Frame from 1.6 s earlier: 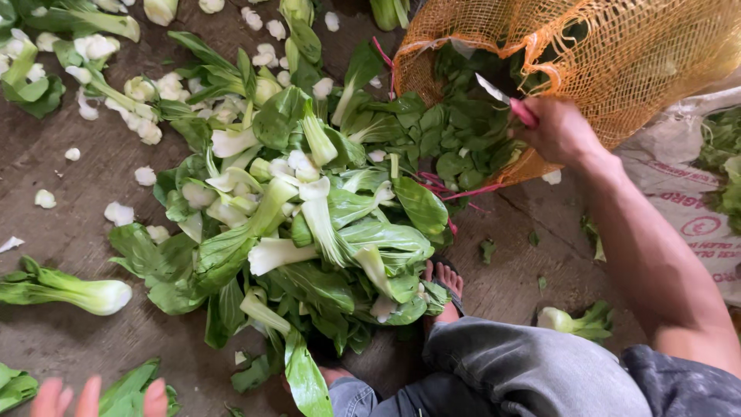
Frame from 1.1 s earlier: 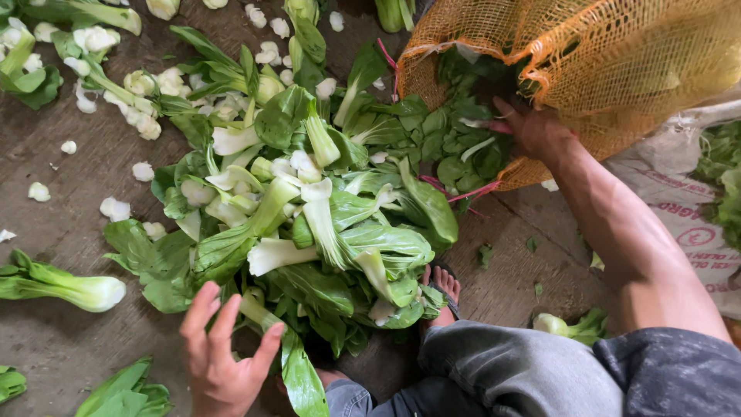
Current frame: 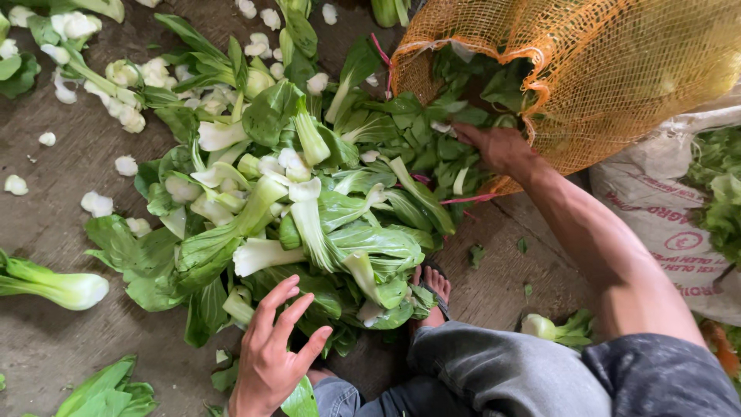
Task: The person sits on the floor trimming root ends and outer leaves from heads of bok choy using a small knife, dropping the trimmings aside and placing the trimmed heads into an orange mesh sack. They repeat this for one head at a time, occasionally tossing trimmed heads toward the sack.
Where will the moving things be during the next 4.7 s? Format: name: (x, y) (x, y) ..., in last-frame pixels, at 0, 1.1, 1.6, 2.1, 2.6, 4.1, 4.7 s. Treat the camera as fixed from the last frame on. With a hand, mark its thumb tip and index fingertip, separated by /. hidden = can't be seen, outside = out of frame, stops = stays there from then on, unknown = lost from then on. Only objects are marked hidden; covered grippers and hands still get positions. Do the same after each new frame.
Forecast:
small knife with pink handle: (454, 132) (364, 244) (341, 193) (368, 153) (338, 195) (320, 261) (339, 202)
small bok choy head: hidden (288, 225) (335, 225) (372, 200) (326, 248) (299, 258) (308, 285)
slender bok choy head: hidden (259, 265) (293, 269) (290, 254) (260, 262) stops
medium bok choy head: hidden (216, 220) (255, 225) (253, 238) (233, 249) stops
left hand: (327, 328)/(308, 293) (240, 273)/(247, 203) (272, 267)/(281, 217) (306, 266)/(245, 258) (342, 275)/(314, 227) (305, 279)/(285, 244) (319, 300)/(286, 257)
right hand: (474, 162)/(454, 115) (376, 243)/(347, 205) (323, 248)/(318, 170) (380, 213)/(352, 159) (334, 253)/(326, 204) (329, 275)/(344, 242) (353, 213)/(380, 210)

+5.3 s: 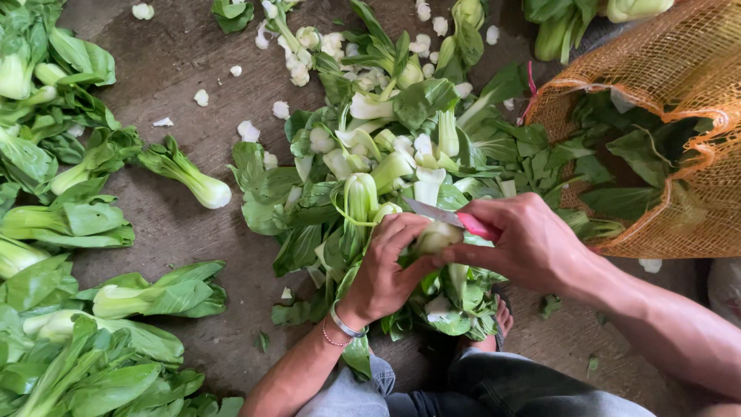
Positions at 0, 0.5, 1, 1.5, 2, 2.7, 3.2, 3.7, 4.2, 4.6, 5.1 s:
small knife with pink handle: (454, 219) (449, 223) (437, 243) (442, 240) (456, 250) (439, 262) (465, 186) (493, 197) (501, 182) (486, 188) (459, 187)
small bok choy head: (438, 242) (413, 235) (423, 235) (423, 265) (425, 238) (424, 253) (423, 279) hidden hidden hidden hidden
slender bok choy head: (387, 215) (387, 215) (387, 215) (387, 215) (387, 215) (387, 215) (387, 215) (387, 215) (387, 215) (392, 218) (434, 224)
left hand: (443, 262)/(431, 224) (398, 247)/(432, 237) (406, 258)/(440, 250) (416, 282)/(441, 267) (405, 251)/(437, 258) (411, 268)/(441, 267) (410, 292)/(440, 280) outside (367, 254)/(329, 231) (401, 241)/(381, 202) (449, 253)/(422, 207)
right hand: (449, 257)/(470, 231) (458, 248)/(465, 205) (448, 255)/(457, 229) (463, 237)/(473, 226) (470, 257)/(475, 235) (455, 271)/(463, 243) (486, 194)/(492, 200) (496, 190)/(498, 182) (491, 197)/(504, 184) (480, 208)/(491, 196) (437, 240)/(436, 209)

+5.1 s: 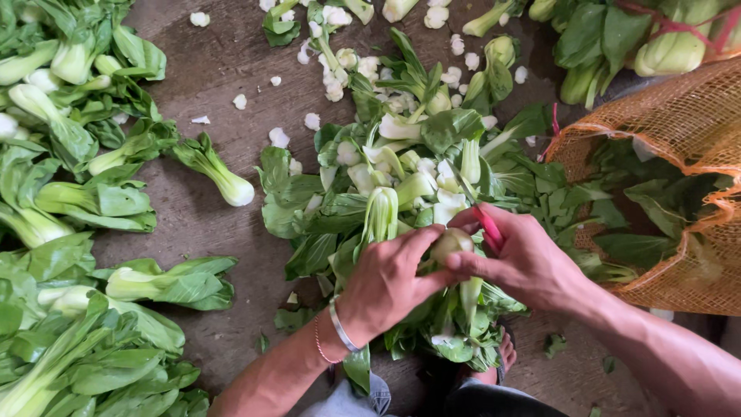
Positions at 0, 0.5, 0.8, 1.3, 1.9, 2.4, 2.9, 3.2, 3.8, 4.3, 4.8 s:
small knife with pink handle: (480, 215) (478, 217) (514, 216) (503, 228) (465, 257) (466, 254) (512, 238) (504, 238) (475, 264) (465, 290) (464, 298)
slender bok choy head: (453, 248) (462, 294) (471, 289) (443, 244) (450, 246) (450, 248) (448, 260) (459, 268) (448, 254) (451, 275) (446, 284)
left hand: (466, 277)/(443, 230) (439, 251)/(424, 256) (412, 197)/(424, 183) (457, 259)/(459, 232) (458, 276)/(461, 252) (454, 280)/(457, 252) (464, 282)/(441, 240) (472, 288)/(426, 213) (460, 279)/(457, 242) (458, 305)/(462, 269) (448, 300)/(455, 266)
right hand: (454, 263)/(455, 234) (473, 269)/(457, 251) (502, 271)/(472, 233) (486, 257)/(497, 221) (477, 268)/(497, 257) (477, 263)/(504, 255) (480, 274)/(489, 236) (471, 281)/(469, 246) (480, 278)/(492, 249) (478, 298)/(496, 276) (476, 304)/(499, 287)

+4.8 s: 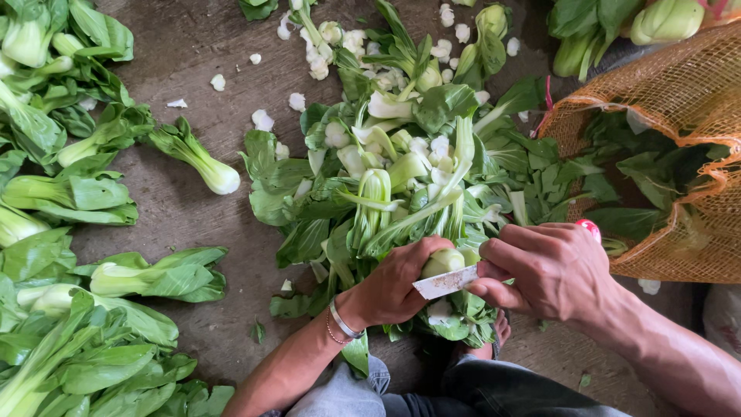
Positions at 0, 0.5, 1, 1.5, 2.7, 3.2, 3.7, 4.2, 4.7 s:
small knife with pink handle: (461, 278) (496, 182) (531, 186) (514, 190) (482, 235) (442, 246) (441, 257) (491, 168) (484, 203)
slender bok choy head: (442, 265) (449, 290) (187, 153) hidden hidden hidden hidden hidden hidden
medium bok choy head: (373, 202) (373, 202) (373, 202) (373, 202) (406, 205) (423, 223) (430, 239) (425, 254) (431, 236)
left hand: (445, 281)/(451, 247) (463, 314)/(464, 271) (179, 145)/(181, 138) (322, 157)/(307, 150) (442, 234)/(405, 177) (434, 248)/(419, 203) (451, 267)/(423, 218) (454, 291)/(423, 233) (444, 270)/(424, 218)
right hand: (473, 284)/(496, 266) (509, 196)/(529, 205) (517, 204)/(527, 181) (510, 211)/(518, 193) (495, 240)/(497, 211) (455, 256)/(473, 227) (453, 258)/(480, 233) (507, 183)/(521, 189) (451, 235)/(453, 187)

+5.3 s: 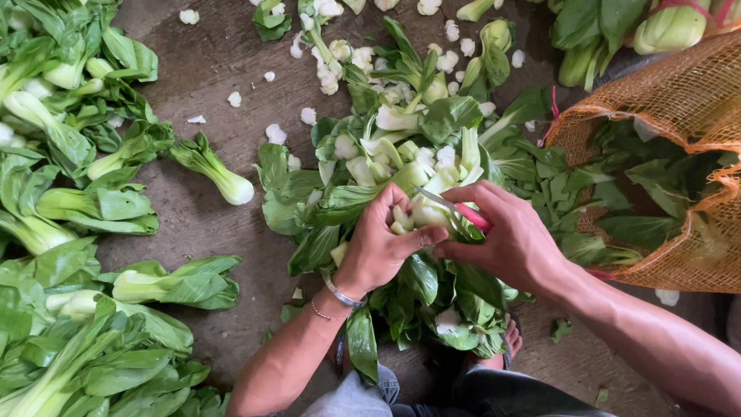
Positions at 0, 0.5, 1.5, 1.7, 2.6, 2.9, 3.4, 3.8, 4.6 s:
small knife with pink handle: (461, 210) (486, 213) (450, 259) (453, 257) (542, 143) (569, 155) (559, 217) (611, 229) (722, 256)
medium bok choy head: (427, 218) (447, 236) (437, 242) (437, 246) outside hidden hidden hidden hidden
open orange mesh sack: (666, 164) (666, 164) (666, 164) (666, 164) (666, 164) (666, 164) outside outside outside
left hand: (442, 232)/(406, 218) (460, 272)/(455, 199) (442, 264)/(450, 245) (443, 267)/(443, 244) outside (215, 179)/(226, 172) (244, 211)/(259, 207) (244, 224)/(256, 224) (276, 229)/(287, 225)
right hand: (443, 252)/(450, 199) (469, 262)/(449, 227) (456, 266)/(480, 238) (460, 265)/(484, 237) (519, 158)/(526, 160) (529, 167)/(536, 168) (566, 223)/(569, 223) (625, 234)/(629, 225) (658, 195)/(688, 174)

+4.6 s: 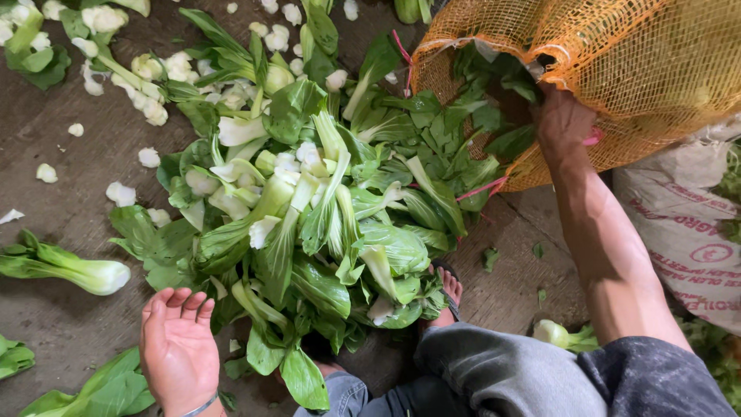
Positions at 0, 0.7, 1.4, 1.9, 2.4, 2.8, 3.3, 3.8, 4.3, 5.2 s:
small knife with pink handle: (588, 137) (461, 38) (327, 325) (314, 167) (238, 205) (201, 257) (273, 173) (288, 145) (258, 163) (257, 230)
large bok choy head: hidden (504, 99) (200, 236) (197, 263) (225, 264) (192, 274) (160, 216) (165, 166) (208, 170) (233, 202)
open orange mesh sack: (596, 70) (619, 24) stops
left hand: (155, 306)/(169, 293) (186, 283)/(198, 272) (172, 252)/(224, 204) (215, 314)/(173, 204) (275, 304)/(182, 222) (230, 303)/(137, 218) (158, 275)/(111, 149) (131, 192)/(159, 116) (243, 217)/(233, 132) (282, 249)/(252, 178)
right hand: (523, 100)/(540, 70) (501, 122)/(510, 74) (343, 294)/(299, 304) (298, 231)/(267, 160) (244, 281)/(232, 212) (224, 308)/(207, 241) (280, 246)/(308, 184) (281, 164)/(275, 127) (289, 175)/(288, 145) (285, 228)/(284, 179)

